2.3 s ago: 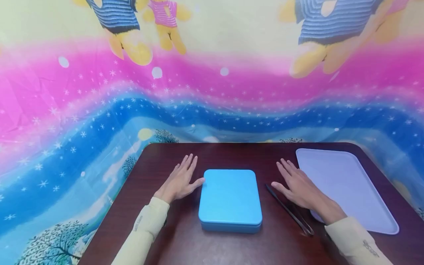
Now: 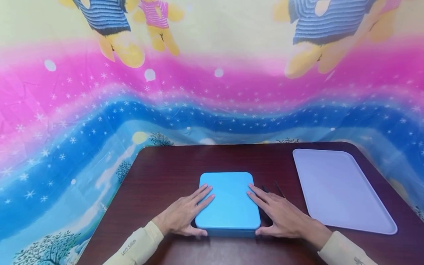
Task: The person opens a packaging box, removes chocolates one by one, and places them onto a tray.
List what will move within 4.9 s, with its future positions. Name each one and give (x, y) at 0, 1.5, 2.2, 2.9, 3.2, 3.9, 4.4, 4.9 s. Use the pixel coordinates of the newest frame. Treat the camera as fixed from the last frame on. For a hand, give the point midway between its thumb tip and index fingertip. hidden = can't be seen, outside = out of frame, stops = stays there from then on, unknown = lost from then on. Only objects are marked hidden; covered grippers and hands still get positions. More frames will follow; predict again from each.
left hand: (212, 215) (214, 215) (214, 214) (211, 209) (205, 204) (202, 200) stops
right hand: (254, 212) (254, 211) (254, 210) (255, 210) (258, 207) (255, 201) stops

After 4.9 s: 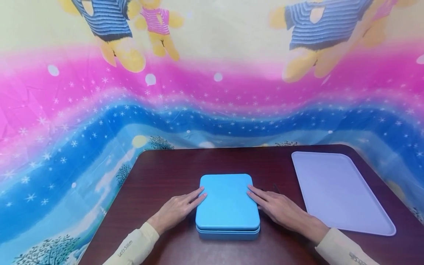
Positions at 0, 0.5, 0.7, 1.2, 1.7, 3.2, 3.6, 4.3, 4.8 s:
blue tin lid: (227, 200) (228, 201) (227, 201) (227, 200) (227, 197) (233, 167) (230, 154) (229, 144) (227, 144)
left hand: (201, 202) (200, 202) (202, 204) (203, 205) (201, 202) (203, 165) (201, 154) (203, 142) (204, 139)
right hand: (255, 202) (256, 204) (257, 206) (258, 206) (258, 202) (264, 168) (260, 161) (258, 144) (255, 142)

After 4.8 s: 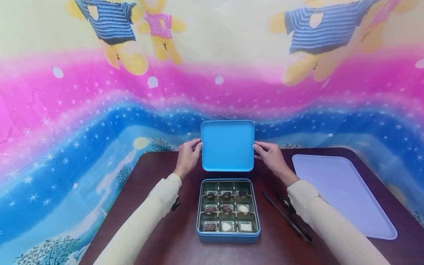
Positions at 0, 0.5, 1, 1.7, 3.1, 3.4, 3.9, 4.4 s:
blue tin lid: (227, 146) (227, 149) (227, 154) (226, 161) (225, 166) stops
left hand: (204, 141) (205, 144) (206, 148) (207, 156) (206, 165) (205, 162) (202, 178) (201, 193)
right hand: (256, 144) (254, 145) (253, 150) (251, 158) (250, 165) (254, 163) (265, 173) (278, 190)

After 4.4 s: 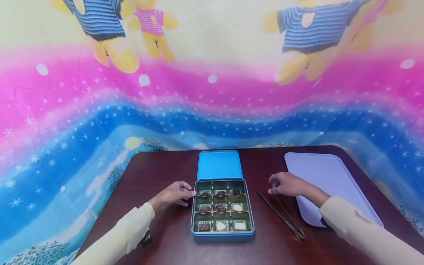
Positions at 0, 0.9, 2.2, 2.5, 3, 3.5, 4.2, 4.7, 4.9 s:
metal tongs: (282, 213) (283, 213) (284, 205) (287, 194) (284, 183) (277, 168) (261, 180) (245, 178) (243, 178)
left hand: (195, 193) (198, 202) stops
right hand: (271, 188) (281, 211) (293, 213) (293, 203) (286, 186) (282, 174) (267, 183) (253, 181) (249, 179)

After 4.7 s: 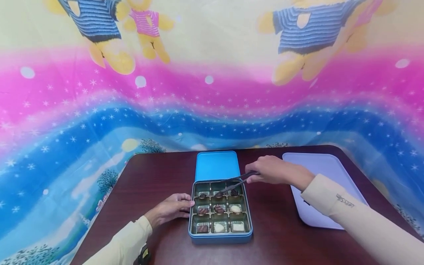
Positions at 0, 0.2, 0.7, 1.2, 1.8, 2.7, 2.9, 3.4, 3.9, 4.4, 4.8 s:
metal tongs: (243, 179) (241, 179) (234, 177) (230, 178) (229, 179) (229, 179) (229, 179) (230, 179) (229, 179) (231, 178) (233, 177)
right hand: (251, 181) (247, 180) (241, 179) stops

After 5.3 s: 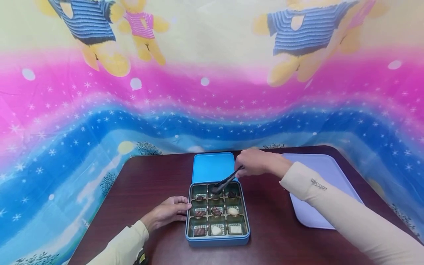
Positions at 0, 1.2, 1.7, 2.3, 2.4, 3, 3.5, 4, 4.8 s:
metal tongs: (234, 174) (268, 151) (289, 147) (310, 152) (312, 153) (318, 159) (318, 159) (302, 155) (268, 163)
oval dark chocolate: (215, 190) (242, 157) (263, 151) (287, 155) (289, 156) (296, 161) (296, 162) (296, 162) hidden
right hand: (240, 178) (274, 153) (295, 149) (316, 154) (319, 155) (325, 161) (325, 161) (306, 157) (273, 165)

